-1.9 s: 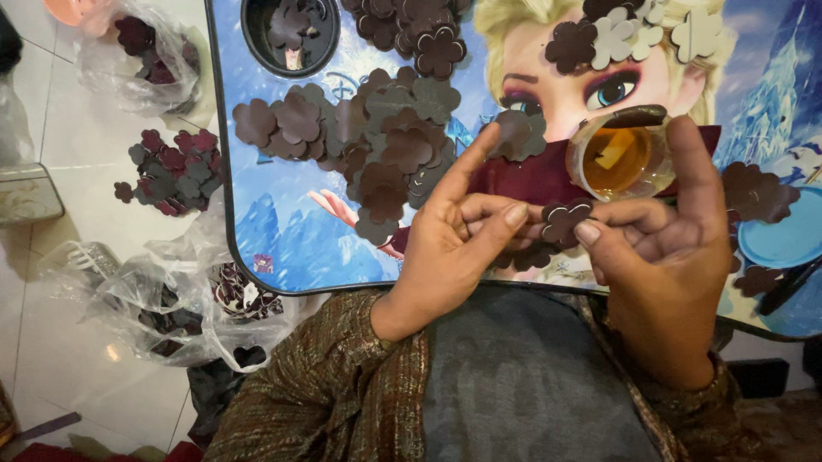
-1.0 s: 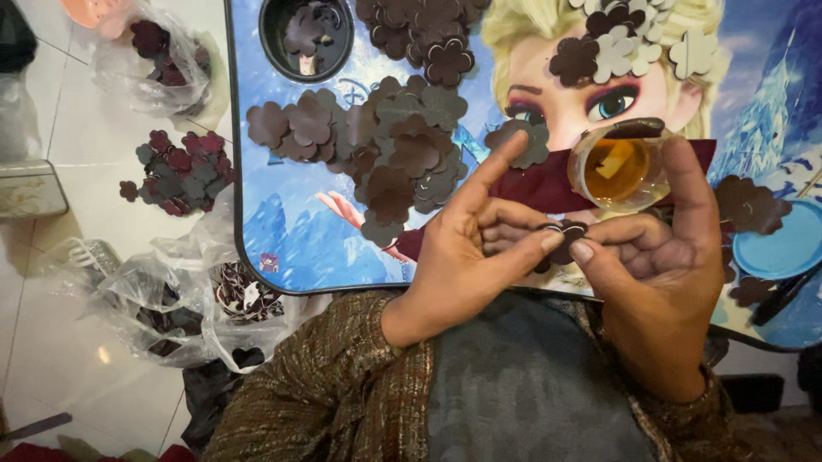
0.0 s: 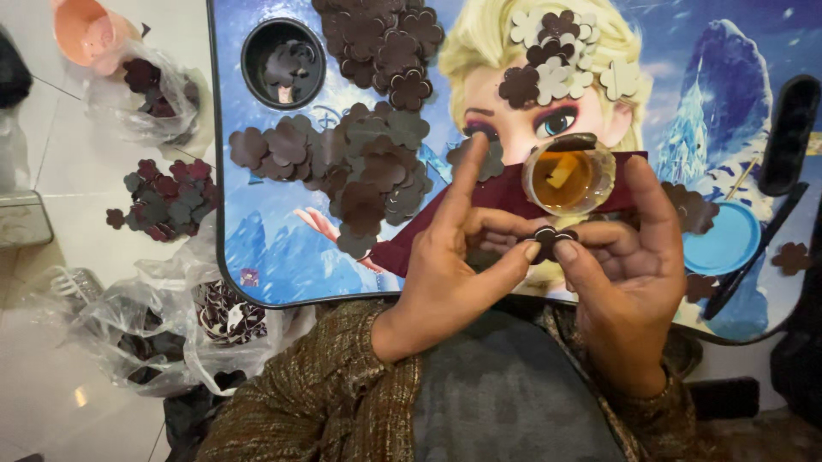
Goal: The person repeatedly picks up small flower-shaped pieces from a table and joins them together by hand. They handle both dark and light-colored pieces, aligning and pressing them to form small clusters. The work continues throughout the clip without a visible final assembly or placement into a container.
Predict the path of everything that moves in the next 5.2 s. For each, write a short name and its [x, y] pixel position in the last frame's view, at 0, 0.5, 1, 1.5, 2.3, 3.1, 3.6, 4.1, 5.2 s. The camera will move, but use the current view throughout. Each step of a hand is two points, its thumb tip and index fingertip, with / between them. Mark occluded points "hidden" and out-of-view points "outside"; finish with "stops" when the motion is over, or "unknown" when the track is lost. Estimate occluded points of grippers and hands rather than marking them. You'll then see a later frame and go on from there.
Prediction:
dark brown flower piece: [550, 240] [551, 240] [584, 263] [622, 290] stops
white and brown flower piece: [620, 80] [620, 80] [620, 80] [620, 80] [635, 88] [524, 225] [498, 216] [505, 225] [520, 235]
left hand: [531, 253]/[476, 140] [535, 259]/[483, 150] [477, 173]/[419, 67] [367, 117]/[296, 38] [447, 196]/[430, 139] [512, 232]/[504, 163] [482, 225]/[484, 195] [481, 228]/[492, 211] [495, 238]/[499, 191]
right hand: [566, 247]/[637, 168] [568, 253]/[637, 180] [611, 241]/[705, 168] [676, 128]/[783, 42] [635, 95]/outside [589, 227]/[689, 152] [532, 220]/[570, 176] [541, 241]/[587, 198] [558, 271]/[538, 243]

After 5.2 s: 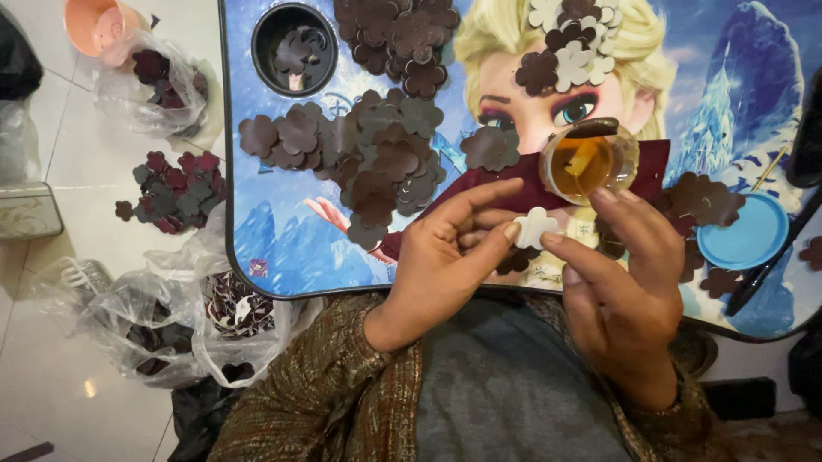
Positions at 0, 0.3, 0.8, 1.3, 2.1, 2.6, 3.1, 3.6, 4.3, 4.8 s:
white and brown flower piece: [534, 228] [536, 231] [531, 233] [536, 236] [533, 241] [549, 258] [711, 147] stops
bunch of white and brown flower pieces: [569, 49] [569, 49] [569, 49] [569, 49] [569, 49] [569, 49] [569, 49] [569, 49] [543, 69] [606, 33]
left hand: [509, 231]/[513, 183] [515, 233]/[520, 187] [512, 233]/[512, 180] [518, 241]/[511, 177] [520, 253]/[514, 180] [516, 268]/[521, 200] [466, 227]/[462, 180] [468, 214]/[467, 181] [468, 219]/[467, 186] [490, 208]/[495, 171]
right hand: [574, 265]/[554, 236] [570, 255]/[542, 229] [563, 256]/[535, 235] [541, 270]/[631, 198] [548, 269]/[629, 195] [582, 261]/[648, 182] [753, 150]/outside [654, 165]/[714, 88] [550, 74]/outside [591, 79]/outside

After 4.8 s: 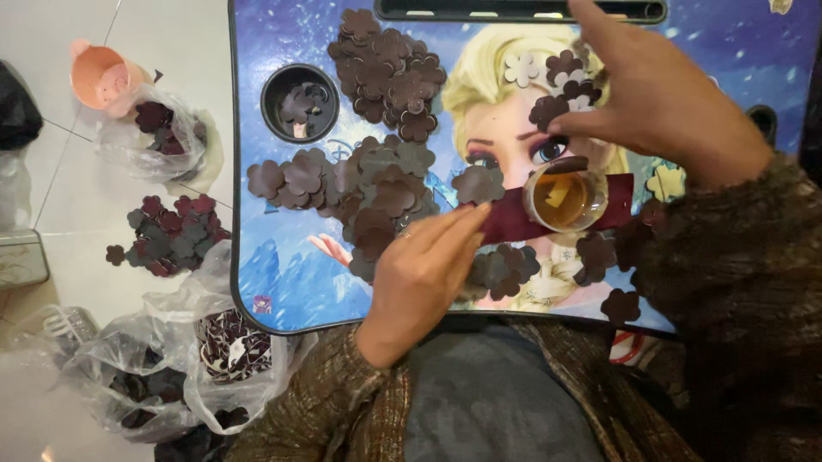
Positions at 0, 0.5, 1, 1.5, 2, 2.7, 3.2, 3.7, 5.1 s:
white and brown flower piece: [521, 67] [521, 67] [521, 67] [501, 90] [476, 118] [501, 247] [530, 271] [531, 275] [526, 269]
bunch of white and brown flower pieces: [566, 90] [512, 113] [489, 156] stops
left hand: [478, 241]/[481, 207] [465, 220]/[445, 185] [459, 180]/[454, 148] [460, 90]/[461, 79] [468, 134]/[460, 108] [482, 250]/[484, 204] [508, 274]/[508, 219] [509, 274]/[505, 214] [367, 209]/[354, 180]
right hand: [558, 126]/outside [523, 145]/[479, 34] [623, 264]/[664, 140] [616, 265]/[649, 204] [531, 239]/[562, 198] [546, 273]/[573, 236] [557, 288]/[533, 275] [554, 299]/[528, 282] [545, 278]/[574, 250]

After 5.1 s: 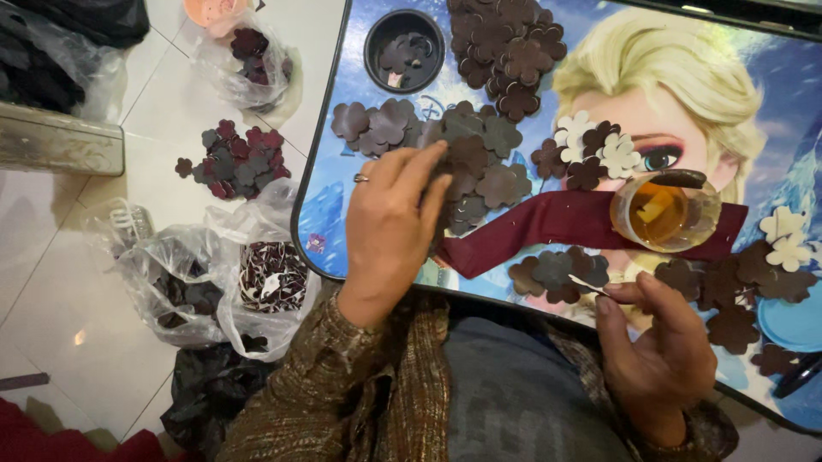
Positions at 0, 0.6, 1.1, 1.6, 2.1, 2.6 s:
white and brown flower piece: [587, 284] [582, 286] [585, 286] [581, 288] [599, 308] [576, 315]
left hand: [444, 179]/[439, 146] [443, 201]/[453, 179] [422, 164]/[410, 155] [453, 174]/[442, 163] [539, 267]/[549, 238] [548, 301]/[578, 250]
right hand: [605, 298]/[650, 277] [600, 304]/[642, 276] [602, 303]/[652, 270] [599, 304]/[641, 271] [629, 317]/[674, 268] [613, 325]/[650, 258]

